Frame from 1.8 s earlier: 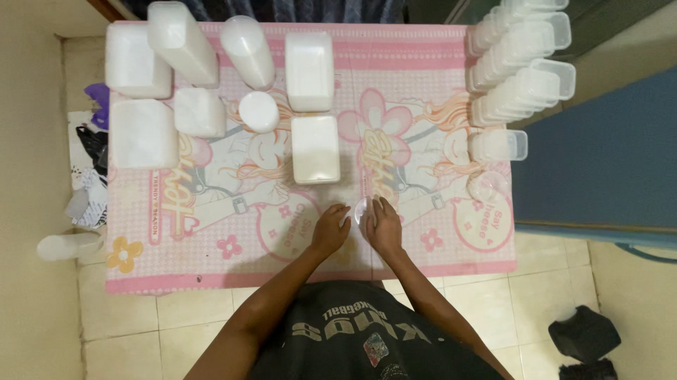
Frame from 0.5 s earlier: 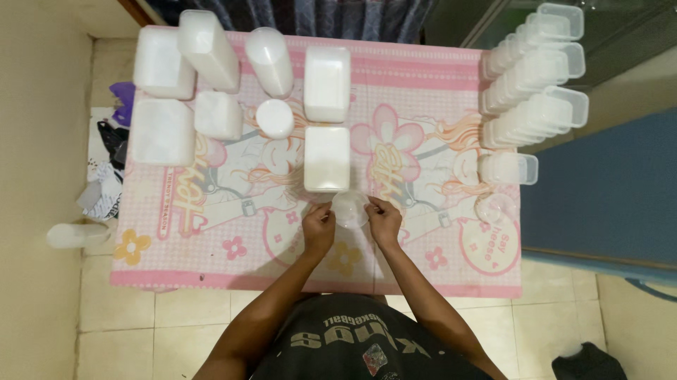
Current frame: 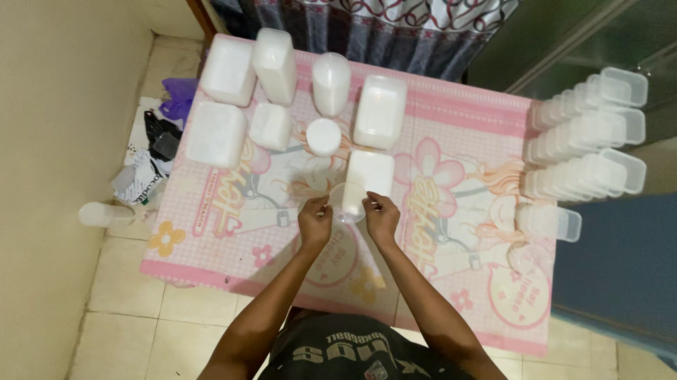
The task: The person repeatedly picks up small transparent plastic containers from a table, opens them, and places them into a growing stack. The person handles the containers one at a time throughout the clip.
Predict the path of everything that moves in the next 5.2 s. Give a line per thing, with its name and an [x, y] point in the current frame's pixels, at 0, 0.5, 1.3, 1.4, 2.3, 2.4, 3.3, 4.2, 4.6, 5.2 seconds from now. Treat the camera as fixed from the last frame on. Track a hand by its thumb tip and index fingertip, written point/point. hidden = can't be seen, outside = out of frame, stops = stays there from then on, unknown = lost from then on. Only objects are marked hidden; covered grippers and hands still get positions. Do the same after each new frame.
clear round plastic lid: [348, 202] [324, 149] [318, 131] [317, 130] [326, 136] stops
small clear round cup: [527, 260] [527, 260] [527, 260] [527, 260] [527, 260] [527, 260] [527, 260] [511, 267] [494, 261] [437, 230]
clear round plastic lid: [531, 261] [531, 261] [531, 261] [531, 261] [531, 261] [531, 261] [531, 261] [514, 266] [499, 260] [449, 234]
left hand: [329, 207]/[328, 196] [309, 156]/[306, 145] [311, 139]/[303, 129] [310, 139]/[302, 129] [376, 222]/[372, 207] [389, 228]/[385, 212] [510, 279]/[512, 264] [501, 261]/[502, 250] [483, 260]/[481, 246] [440, 231]/[431, 204]
right hand: [366, 199]/[369, 193] [340, 151]/[344, 138] [329, 139]/[333, 131] [327, 135]/[333, 124] [418, 223]/[429, 211] [428, 230]/[439, 218] [524, 293]/[541, 290] [527, 280]/[526, 277] [516, 274]/[512, 269] [456, 241]/[450, 234]

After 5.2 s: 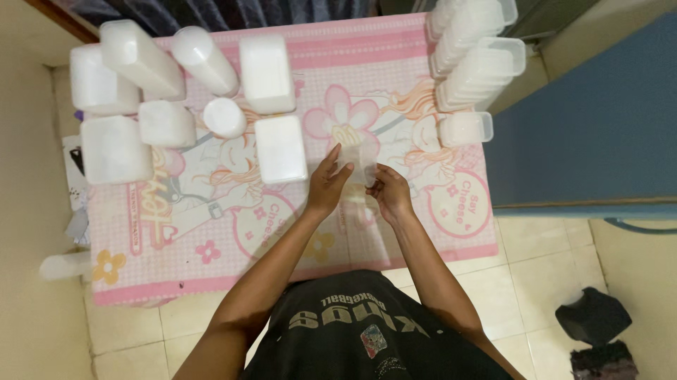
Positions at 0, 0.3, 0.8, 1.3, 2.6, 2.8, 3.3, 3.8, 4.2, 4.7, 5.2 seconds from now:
small clear round cup: [357, 166] [336, 162] [323, 159] [319, 165] [324, 204] [321, 205] [322, 205] [320, 206] [310, 203] [275, 182] [219, 111]
clear round plastic lid: [367, 166] [349, 162] [336, 157] [341, 162] [362, 195] stops
left hand: [351, 165]/[338, 143] [334, 164]/[319, 141] [324, 166]/[308, 143] [313, 164]/[306, 148] [310, 206]/[310, 201] [308, 204]/[307, 199] [309, 211]/[304, 199] [308, 215]/[304, 202] [299, 215]/[293, 200] [263, 194]/[254, 179] [205, 124]/[200, 111]
right hand: [379, 170]/[372, 165] [359, 161]/[354, 156] [335, 163]/[335, 136] [344, 177]/[338, 140] [366, 198]/[365, 193] [366, 198]/[381, 192] [340, 207]/[342, 190] [335, 210]/[333, 194] [324, 207]/[324, 190] [288, 181]/[287, 164] [232, 109]/[229, 92]

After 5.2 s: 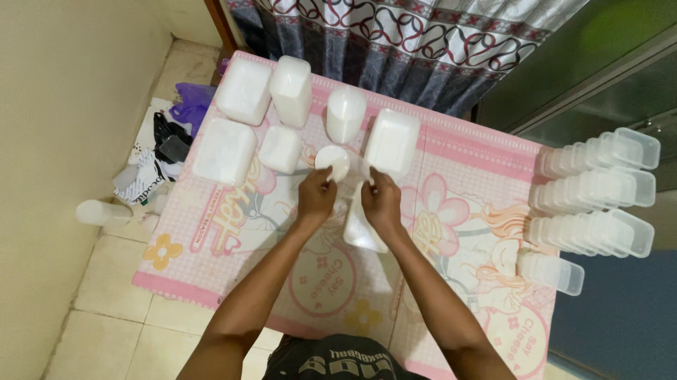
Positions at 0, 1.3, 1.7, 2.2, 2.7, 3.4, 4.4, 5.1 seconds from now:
small clear round cup: [350, 174] [345, 100] [344, 106] stops
clear round plastic lid: [420, 294] [420, 294] [420, 294] [418, 296] [417, 298] [414, 298] [342, 216] [331, 167]
left hand: [333, 180]/[332, 166] [331, 100]/[327, 89] [342, 153]/[338, 140] [381, 277]/[382, 263] [408, 302]/[410, 290] [400, 297]/[403, 286] [322, 219]/[322, 207] [320, 172]/[315, 162]
right hand: [366, 181]/[370, 165] [359, 103]/[364, 90] [385, 160]/[391, 147] [419, 281]/[428, 267] [429, 313]/[440, 301] [431, 309]/[438, 297] [364, 214]/[366, 208] [344, 177]/[345, 172]

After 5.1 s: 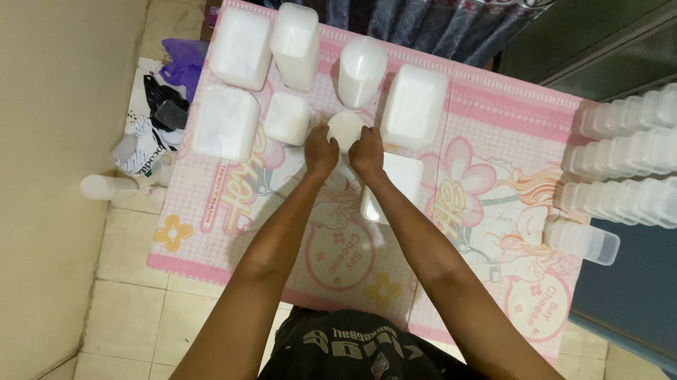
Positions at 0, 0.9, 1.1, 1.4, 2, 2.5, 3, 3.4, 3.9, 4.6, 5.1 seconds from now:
small clear rectangular container: [598, 245] [598, 245] [598, 245] [598, 245] [598, 245] [598, 245] [566, 255] [562, 261] [501, 262] [489, 269] [491, 266]
clear rectangular plastic lid: [603, 247] [603, 247] [603, 247] [603, 247] [603, 247] [603, 247] [568, 254] [563, 259] [501, 260] [492, 268] [494, 266]
left hand: [333, 137]/[327, 125] [363, 214]/[354, 196] [385, 233]/[375, 213] [417, 244]/[410, 223] [512, 284]/[509, 261] [556, 273]/[552, 255] [545, 251]/[541, 240] [538, 263]/[530, 250] [473, 264]/[465, 250] [476, 257]/[466, 242] [478, 259]/[471, 252]
right hand: [360, 142]/[361, 136] [415, 211]/[427, 195] [444, 231]/[459, 214] [477, 251]/[494, 236] [561, 296]/[581, 288] [599, 292]/[617, 287] [581, 271]/[593, 263] [572, 278]/[585, 268] [514, 279]/[526, 265] [503, 262]/[501, 256] [501, 264]/[493, 262]

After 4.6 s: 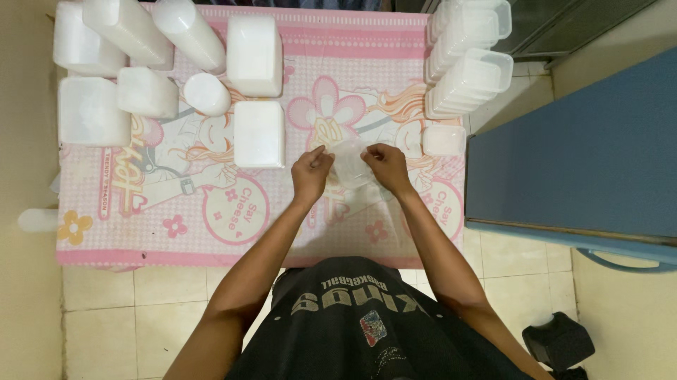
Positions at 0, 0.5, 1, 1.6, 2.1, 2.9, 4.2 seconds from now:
small clear rectangular container: [350, 164] [352, 161] [343, 161] [343, 165] [343, 165] [340, 167] [331, 159]
left hand: [331, 155]/[324, 146] [333, 157]/[333, 155] [343, 153]/[339, 140] [344, 160]/[336, 145] [344, 158]/[337, 143] [339, 157]/[334, 142] [331, 155]/[324, 140]
right hand: [362, 154]/[366, 152] [366, 159]/[363, 160] [361, 153]/[355, 153] [354, 148]/[348, 138] [352, 143]/[349, 137] [351, 149]/[343, 138] [346, 145]/[339, 141]

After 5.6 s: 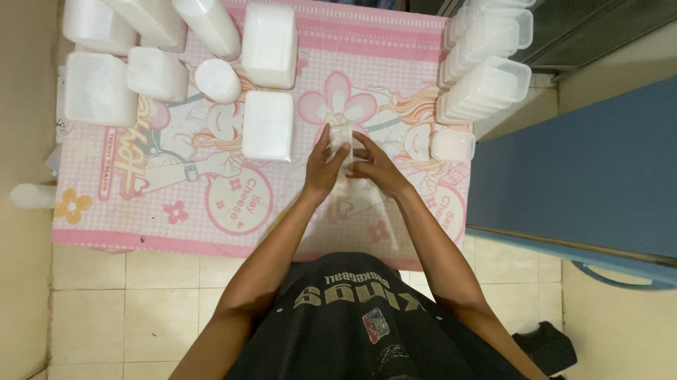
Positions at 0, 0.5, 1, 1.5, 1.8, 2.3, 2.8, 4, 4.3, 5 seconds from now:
small clear rectangular container: [340, 145] [345, 146] [344, 150] [342, 152] [345, 152] [343, 152] [342, 155] [338, 186] [337, 184] [336, 180]
clear rectangular plastic lid: [350, 146] [354, 146] [353, 150] [353, 152] [356, 152] [356, 151] [363, 153] [378, 187] stops
left hand: [346, 145]/[329, 122] [347, 157]/[335, 134] [344, 158]/[332, 138] [338, 159]/[329, 139] [348, 166]/[336, 138] [350, 160]/[335, 130] [351, 165]/[335, 136] [333, 183]/[325, 177] [331, 185]/[322, 176] [326, 195]/[324, 180]
right hand: [352, 165]/[353, 134] [356, 172]/[344, 150] [355, 176]/[342, 153] [359, 174]/[345, 154] [361, 151]/[358, 125] [359, 143]/[355, 126] [370, 136]/[369, 129] [386, 174]/[392, 168] [384, 178]/[398, 172] [347, 196]/[351, 178]

